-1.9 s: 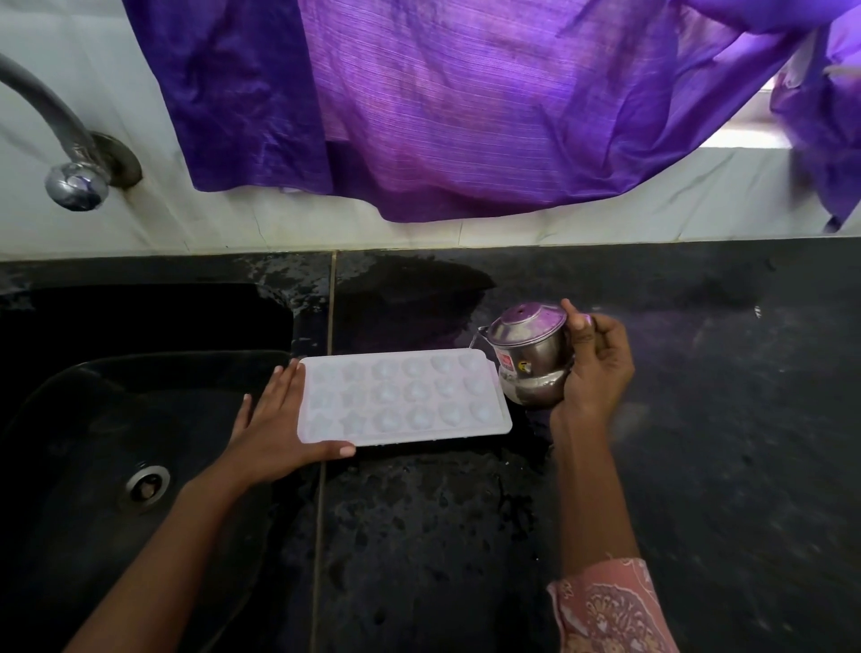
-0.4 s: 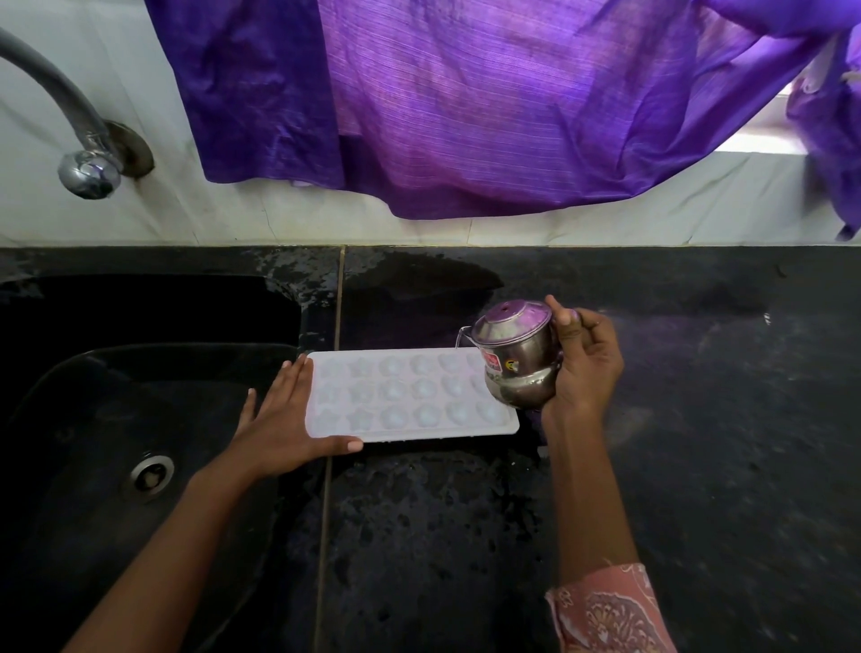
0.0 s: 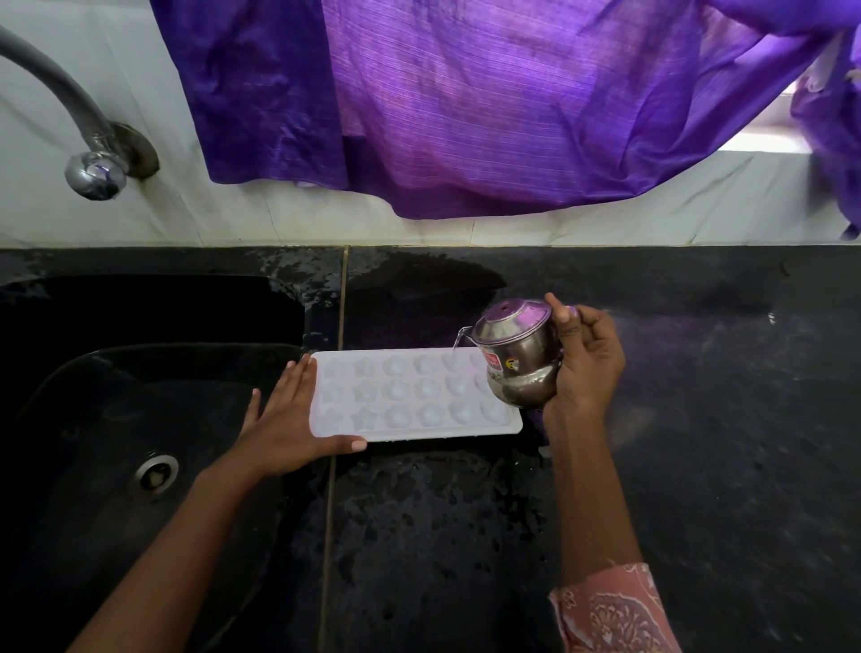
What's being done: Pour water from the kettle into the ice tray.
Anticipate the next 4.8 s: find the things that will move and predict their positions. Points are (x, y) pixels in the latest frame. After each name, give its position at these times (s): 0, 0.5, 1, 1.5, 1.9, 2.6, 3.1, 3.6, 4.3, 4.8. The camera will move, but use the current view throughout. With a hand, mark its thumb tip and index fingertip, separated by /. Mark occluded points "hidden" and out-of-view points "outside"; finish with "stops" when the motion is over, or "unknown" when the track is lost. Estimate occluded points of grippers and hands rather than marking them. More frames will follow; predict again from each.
small steel kettle with lid: (518, 353) (516, 354) (506, 347) (488, 351) (487, 352) (485, 352) (488, 353) (474, 346) (455, 348) (454, 345)
right hand: (551, 307)/(563, 311) (550, 309)/(563, 316) (549, 306)/(557, 313) (521, 304)/(531, 310) (518, 304)/(530, 309) (516, 305)/(527, 309) (520, 306)/(528, 309) (515, 300)/(523, 307) (483, 298)/(494, 301) (482, 295)/(492, 298)

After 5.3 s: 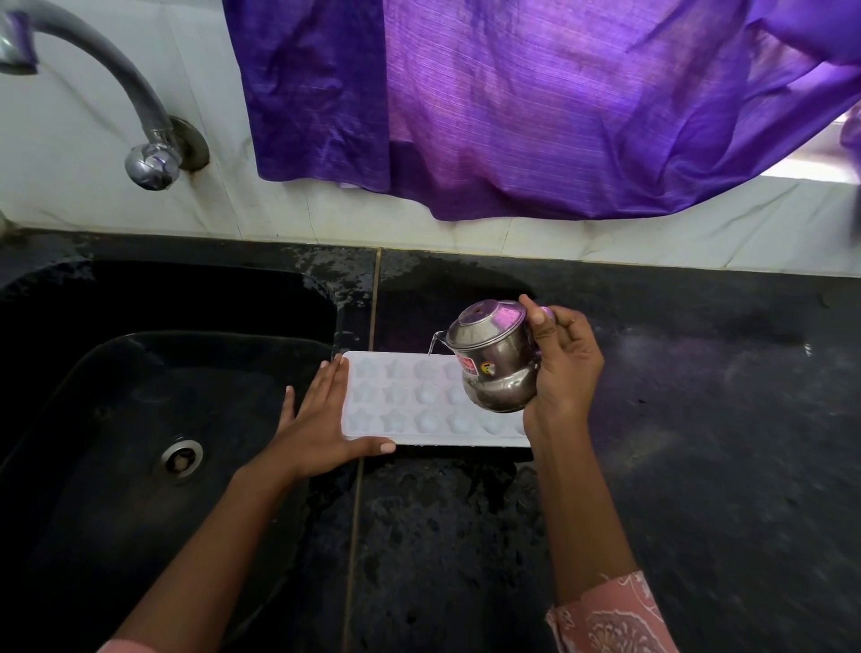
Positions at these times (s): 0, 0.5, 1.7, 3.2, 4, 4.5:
small steel kettle with lid: (494, 355) (491, 354) (463, 348) (442, 347) (425, 341) (427, 341)
right hand: (526, 308)/(538, 312) (527, 308)/(539, 313) (490, 297)/(502, 299) (475, 299)/(483, 300) (448, 291)/(459, 290) (451, 290)/(463, 291)

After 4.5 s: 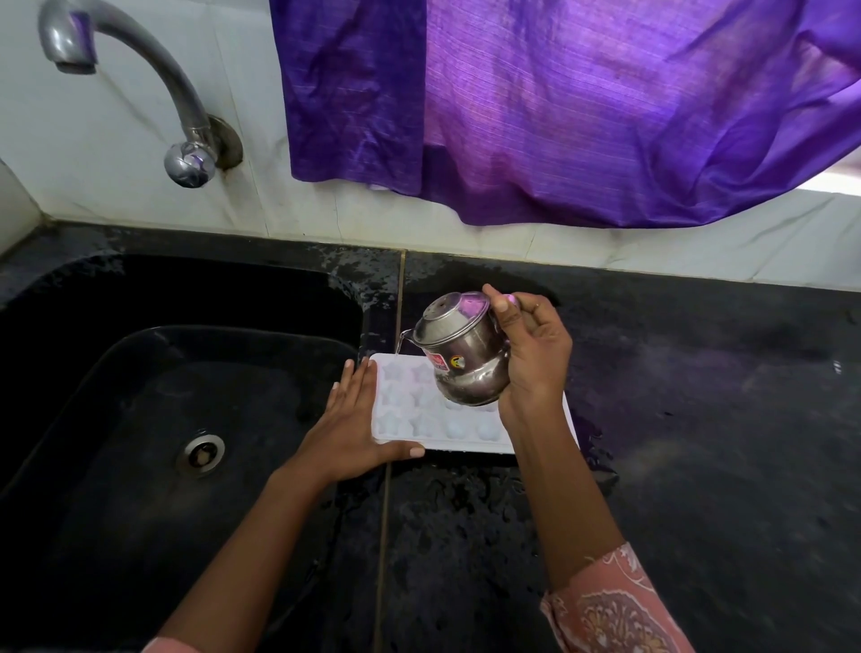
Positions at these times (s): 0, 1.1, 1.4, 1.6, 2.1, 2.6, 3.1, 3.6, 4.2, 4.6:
small steel kettle with lid: (463, 347) (612, 382) (637, 399) (640, 403) (637, 401) (644, 403) (646, 404) (634, 399) (619, 397) (616, 395)
right hand: (489, 297)/(502, 299) (674, 339)/(667, 345) (707, 355)/(685, 356) (704, 357)/(686, 359) (669, 347)/(694, 361) (690, 350)/(703, 360) (708, 355)/(701, 360) (694, 352)/(686, 354) (656, 345)/(666, 349) (653, 341)/(667, 346)

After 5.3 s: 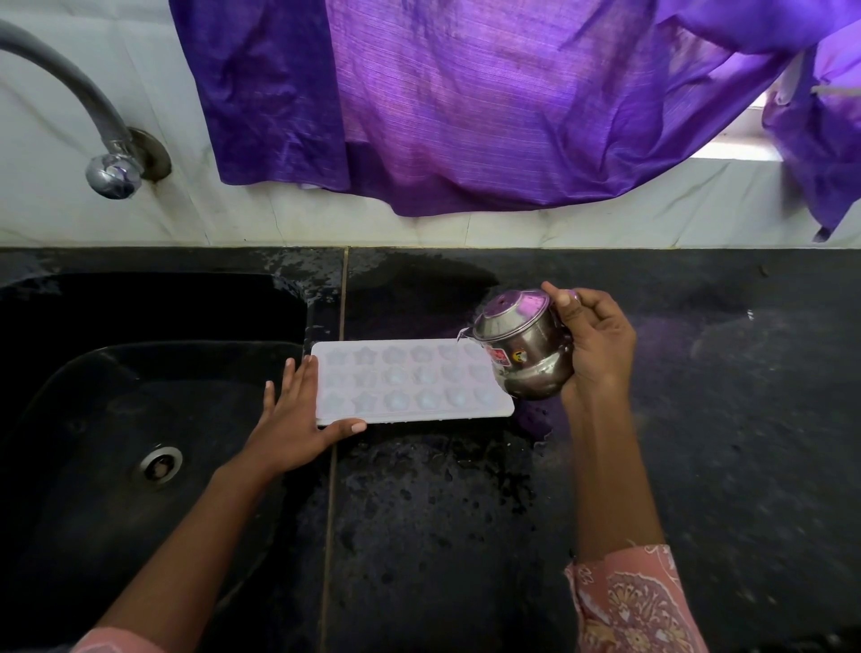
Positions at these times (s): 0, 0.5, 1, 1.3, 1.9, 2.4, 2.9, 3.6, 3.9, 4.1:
small steel kettle with lid: (523, 343) (516, 343) (510, 345) (502, 345) (497, 344) (495, 342) (493, 341) (484, 339) (467, 343) (460, 343)
right hand: (546, 292)/(562, 296) (553, 292)/(557, 298) (539, 293)/(548, 297) (529, 292)/(539, 296) (515, 291)/(531, 294) (514, 289)/(530, 291) (511, 289)/(528, 290) (514, 284)/(520, 288) (485, 284)/(499, 290) (477, 290)/(489, 292)

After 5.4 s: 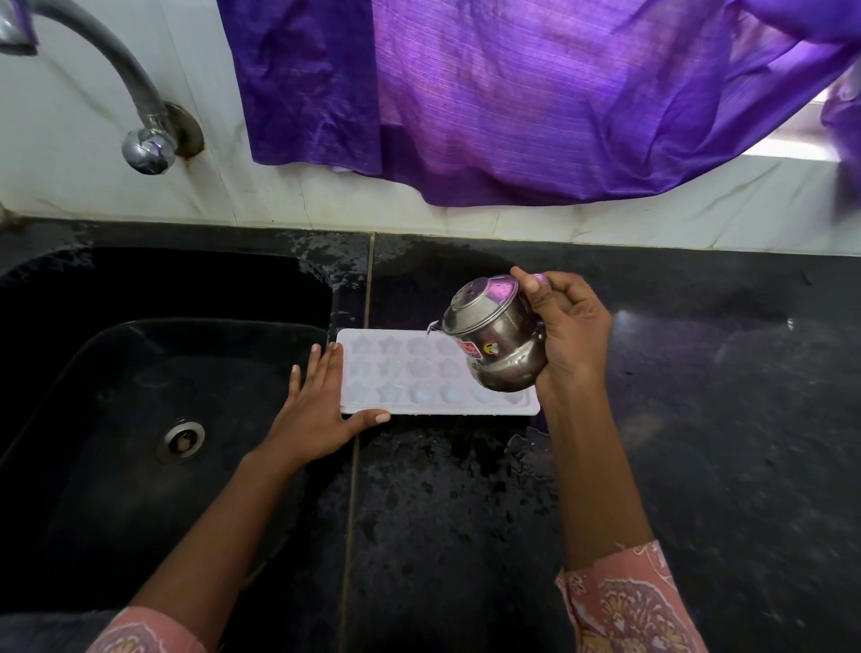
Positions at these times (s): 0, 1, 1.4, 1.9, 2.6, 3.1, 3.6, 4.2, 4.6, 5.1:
small steel kettle with lid: (495, 334) (473, 337) (460, 333) (457, 330) (454, 328) (432, 332) (421, 330) (419, 324) (427, 324) (546, 332)
right hand: (516, 276)/(531, 278) (500, 283)/(510, 286) (480, 282)/(494, 281) (473, 278)/(486, 276) (474, 277)/(487, 274) (451, 282)/(464, 280) (432, 279)/(446, 277) (433, 273)/(444, 270) (454, 267)/(463, 272) (588, 280)/(590, 280)

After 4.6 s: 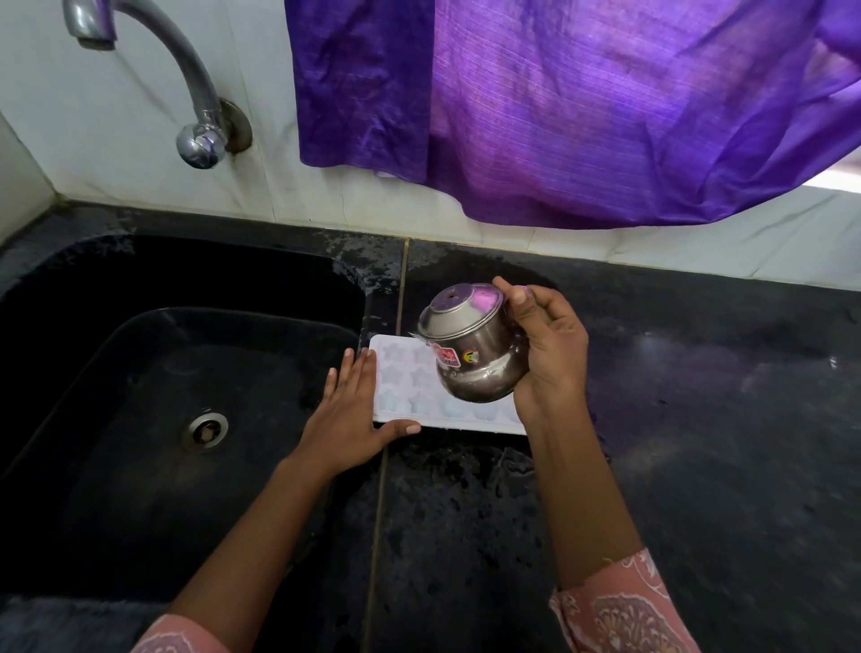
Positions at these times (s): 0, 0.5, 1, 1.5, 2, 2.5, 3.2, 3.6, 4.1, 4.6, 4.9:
small steel kettle with lid: (474, 342) (598, 361) (657, 395) (675, 407) (677, 403) (680, 402) (660, 391) (640, 394) stops
right hand: (508, 287)/(513, 291) (651, 312)/(647, 311) (721, 351)/(703, 346) (731, 363)/(718, 356) (729, 359)/(725, 351) (735, 356)/(723, 349) (718, 346)/(710, 342) (688, 347)/(679, 338) stops

